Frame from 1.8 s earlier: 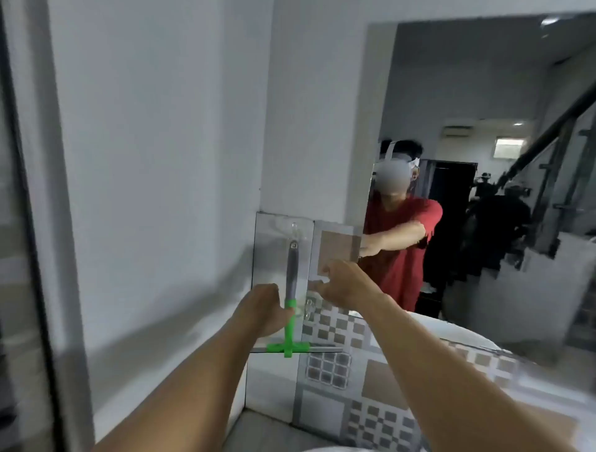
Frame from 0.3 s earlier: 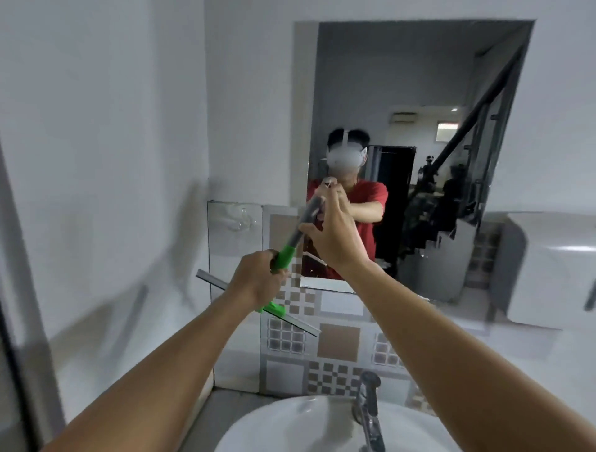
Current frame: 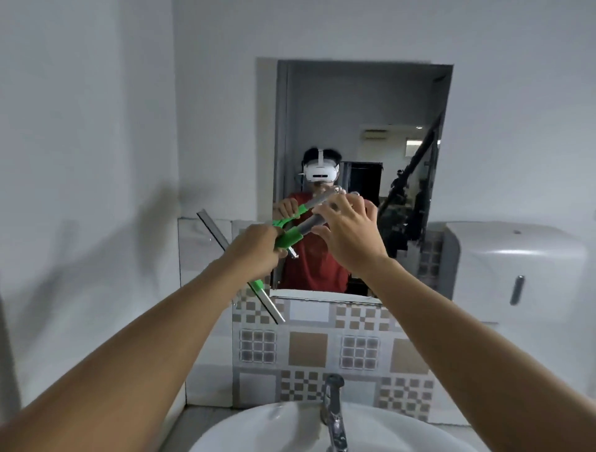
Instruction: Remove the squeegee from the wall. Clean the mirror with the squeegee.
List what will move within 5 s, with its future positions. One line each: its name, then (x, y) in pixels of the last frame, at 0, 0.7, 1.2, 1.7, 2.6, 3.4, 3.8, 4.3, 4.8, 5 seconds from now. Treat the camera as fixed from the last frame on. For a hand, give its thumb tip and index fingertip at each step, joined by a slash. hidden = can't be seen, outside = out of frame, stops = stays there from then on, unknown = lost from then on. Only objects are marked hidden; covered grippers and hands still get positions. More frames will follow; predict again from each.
green and gray squeegee: (282, 242) (305, 164) (313, 138) (309, 124) (387, 124) (397, 173) (369, 192) (327, 193) (364, 203) (375, 197)
left hand: (284, 251)/(284, 241) (299, 171)/(305, 157) (311, 241)/(312, 197) (304, 231)/(312, 192) (304, 236)/(310, 195) (304, 243)/(307, 203) (285, 252)/(299, 221) (283, 253)/(297, 221) (288, 249)/(286, 228) (296, 219)/(294, 202)
right hand: (313, 227)/(317, 211) (347, 175)/(335, 158) (346, 141)/(332, 122) (347, 128)/(324, 103) (425, 145)/(409, 116) (396, 213)/(412, 180) (353, 216)/(379, 197) (325, 229)/(341, 201) (396, 231)/(381, 194) (413, 217)/(393, 184)

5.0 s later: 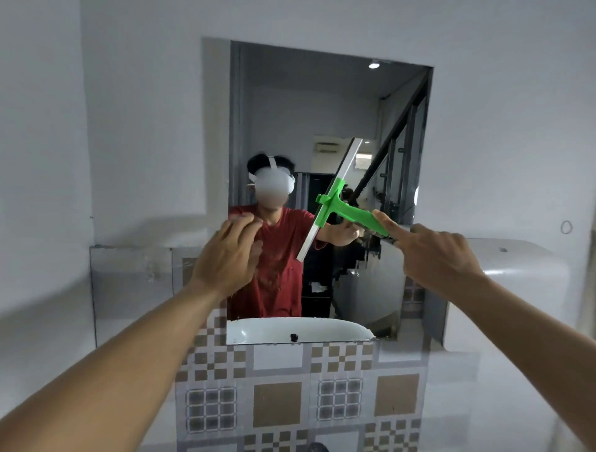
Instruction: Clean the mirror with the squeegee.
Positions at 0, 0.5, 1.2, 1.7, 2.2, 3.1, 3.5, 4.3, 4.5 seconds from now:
green and gray squeegee: (359, 216) (386, 238) (298, 257) (294, 275) (359, 293) (360, 348) (319, 361) (263, 378) (266, 384)
left hand: (260, 245)/(257, 222) (261, 184)/(273, 138) (258, 171)/(268, 135) (254, 169)/(267, 135) (266, 231)/(264, 203) (261, 236)/(254, 209) (265, 241)/(260, 192) (263, 239)/(265, 197) (268, 262)/(270, 212)
right hand: (404, 239)/(381, 199) (396, 284)/(404, 240) (268, 289)/(306, 265) (317, 325)/(313, 275) (400, 328)/(380, 286) (347, 388)/(371, 350) (291, 389)/(324, 365) (251, 448)/(277, 394) outside/(282, 396)

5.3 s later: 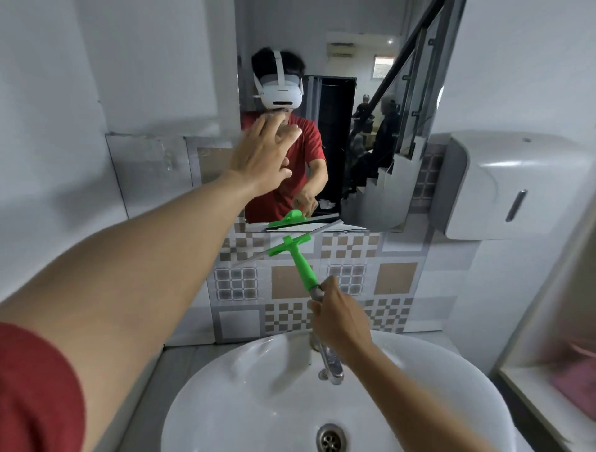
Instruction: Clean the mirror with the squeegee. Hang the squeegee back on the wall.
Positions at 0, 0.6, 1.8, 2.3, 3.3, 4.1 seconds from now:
green and gray squeegee: (304, 268) (345, 257) (214, 259) (189, 246) (181, 243) (176, 244)
left hand: (289, 173)/(292, 128) (355, 269)/(367, 258) (213, 221)/(207, 190) (183, 208)/(181, 189) (174, 210)/(164, 179) (170, 210)/(161, 177)
right hand: (314, 294)/(321, 291) (382, 271)/(377, 260) (215, 175)/(206, 144) (187, 179)/(172, 147) (178, 186)/(167, 159) (176, 187)/(168, 159)

